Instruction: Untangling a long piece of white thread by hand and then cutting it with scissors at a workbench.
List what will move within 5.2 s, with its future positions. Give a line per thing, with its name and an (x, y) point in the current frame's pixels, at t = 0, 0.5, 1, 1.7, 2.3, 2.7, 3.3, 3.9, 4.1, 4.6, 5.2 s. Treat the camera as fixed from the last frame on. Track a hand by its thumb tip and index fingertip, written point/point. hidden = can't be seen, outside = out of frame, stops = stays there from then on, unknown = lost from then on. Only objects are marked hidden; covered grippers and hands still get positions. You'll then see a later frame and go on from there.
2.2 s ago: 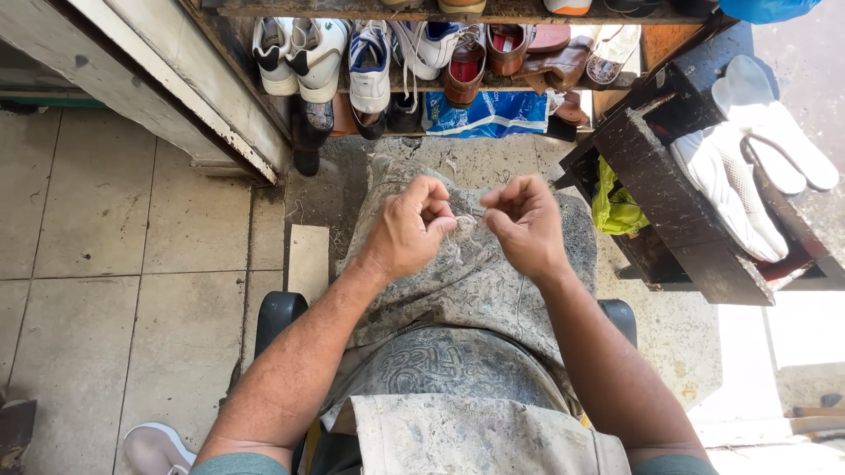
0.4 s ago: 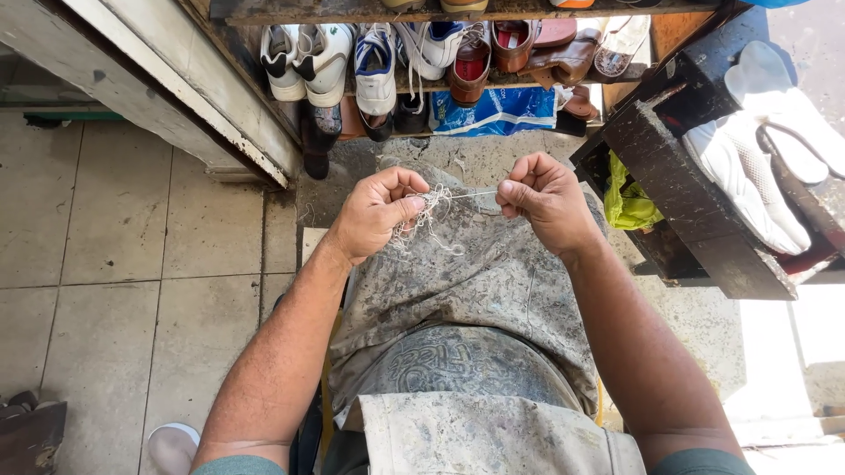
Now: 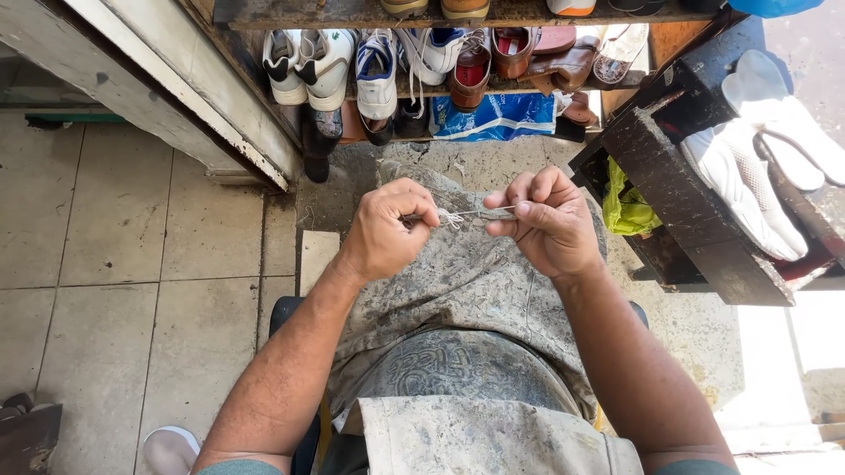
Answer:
tangled white thread: (450, 218) (456, 232) (452, 239) (459, 247) (444, 240) (456, 248) (465, 244) (459, 248) (461, 247) (458, 254) (459, 259)
left hand: (431, 222)/(435, 224) (439, 226)/(448, 240) (434, 220)/(445, 236) (447, 252)/(451, 249) (444, 244)/(444, 226) (448, 247)/(453, 240) (453, 248)/(437, 238) (450, 250)/(442, 233) (451, 249)/(435, 219) (447, 248)/(455, 238) (449, 258)/(452, 245)
right hand: (513, 206)/(535, 198) (465, 238)/(469, 236) (458, 247)/(467, 244) (472, 244)/(475, 254) (488, 234)/(499, 209) (469, 247)/(472, 237) (477, 246)/(496, 220) (469, 248)/(484, 221) (470, 251)/(490, 222) (463, 254)/(489, 232) (462, 262)/(486, 247)

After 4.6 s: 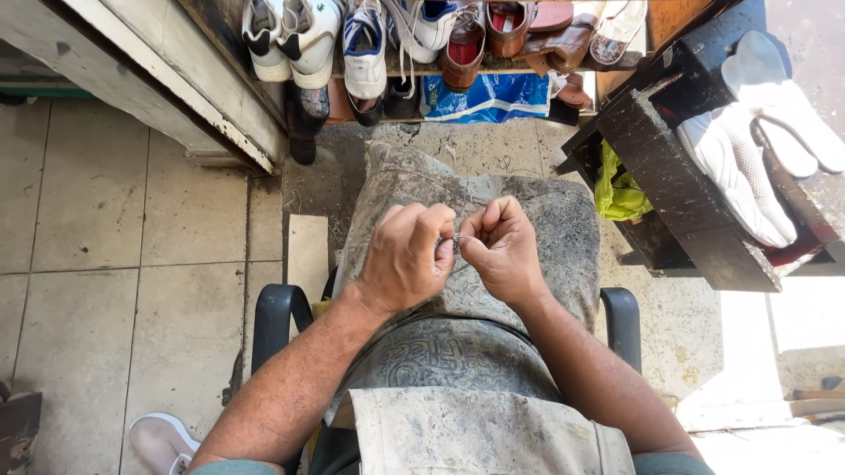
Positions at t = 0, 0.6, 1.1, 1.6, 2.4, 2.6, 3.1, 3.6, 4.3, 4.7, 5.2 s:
tangled white thread: (454, 241) (455, 247) (448, 233) (457, 233) (463, 228) (462, 219) (467, 224) (463, 219) (468, 223) (464, 212) (469, 222)
left hand: (443, 235)/(452, 226) (444, 246)/(449, 233) (437, 230)/(424, 204) (431, 213)/(429, 200) (452, 218)/(432, 194) (448, 214)/(426, 198) (449, 218)/(431, 206) (456, 224)/(433, 207) (452, 221)/(435, 206) (437, 212)/(423, 203) (443, 221)/(437, 207)
right hand: (458, 241)/(486, 219) (457, 250)/(483, 234) (462, 236)/(483, 221) (467, 229)/(493, 208) (481, 220)/(502, 234) (481, 224)/(499, 220) (490, 217)/(506, 208) (469, 226)/(473, 226) (473, 227)/(501, 204) (475, 224)/(508, 217) (476, 231)/(507, 247)

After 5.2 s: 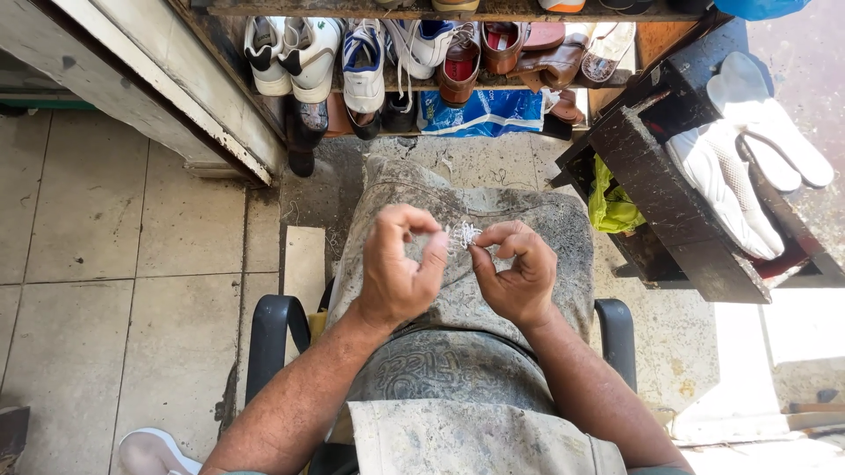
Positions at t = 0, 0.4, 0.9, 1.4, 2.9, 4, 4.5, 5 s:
tangled white thread: (463, 235) (468, 235) (465, 243) (454, 256) (463, 246) (459, 238) (442, 229) (426, 235)
left hand: (438, 234)/(432, 220) (459, 245)/(441, 215) (455, 241)/(445, 217) (449, 244)/(446, 228) (446, 237)/(452, 255) (446, 234)/(442, 236) (419, 224)/(418, 221) (399, 221)/(403, 222)
right hand: (470, 244)/(500, 259) (467, 246)/(501, 265) (471, 244)/(503, 237) (471, 242)/(502, 223) (477, 237)/(480, 236) (471, 229)/(494, 201) (546, 200)/(568, 189) (724, 171)/(755, 166)

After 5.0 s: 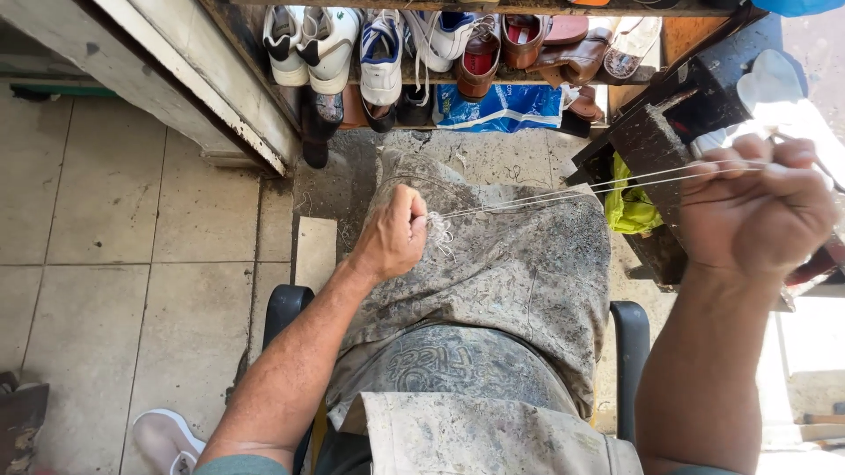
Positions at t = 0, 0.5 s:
right hand: (754, 174)/(789, 170) (731, 266)/(730, 241)

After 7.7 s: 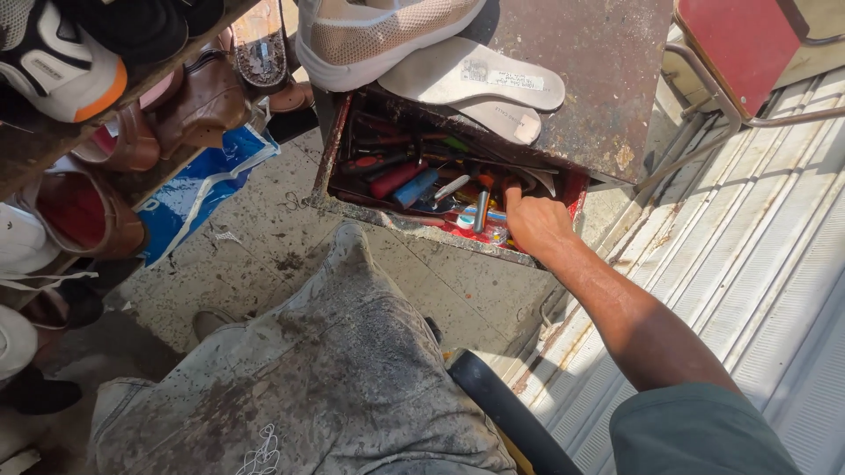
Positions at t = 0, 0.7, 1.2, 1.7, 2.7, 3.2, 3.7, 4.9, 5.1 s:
orange-handled scissors: hidden (548, 199) (535, 335) outside (345, 465) (306, 458) outside (391, 362) (499, 176)
right hand: (519, 221)/(522, 202) (559, 245)/(556, 230) (532, 338)/(516, 276) outside (345, 394)/(349, 370) (315, 387)/(334, 351) outside (408, 335)/(415, 298) (489, 194)/(499, 163)

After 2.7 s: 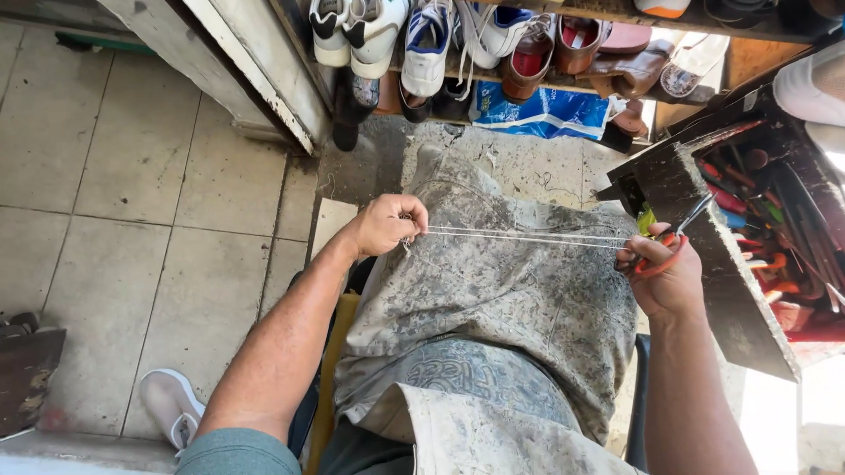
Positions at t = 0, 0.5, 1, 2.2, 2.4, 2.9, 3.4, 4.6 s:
tangled white thread: (420, 235) (441, 244) (435, 243) (430, 225) (430, 209) (480, 181) (405, 210) (473, 247)
orange-handled scissors: (671, 240) (675, 208) (497, 305) (752, 221) outside outside hidden hidden
left hand: (419, 227)/(423, 228) (419, 248)/(446, 241) (435, 257)/(466, 227) (425, 239)/(467, 202) (428, 223)/(470, 184) (473, 191)/(530, 157) (409, 215)/(406, 200) (471, 245)/(466, 246)
right hand: (635, 241)/(656, 230) (640, 213)/(674, 207) (479, 337)/(478, 306) (714, 247)/(742, 233) outside (529, 167)/(536, 112) (692, 220)/(718, 204) (478, 254)/(496, 241)

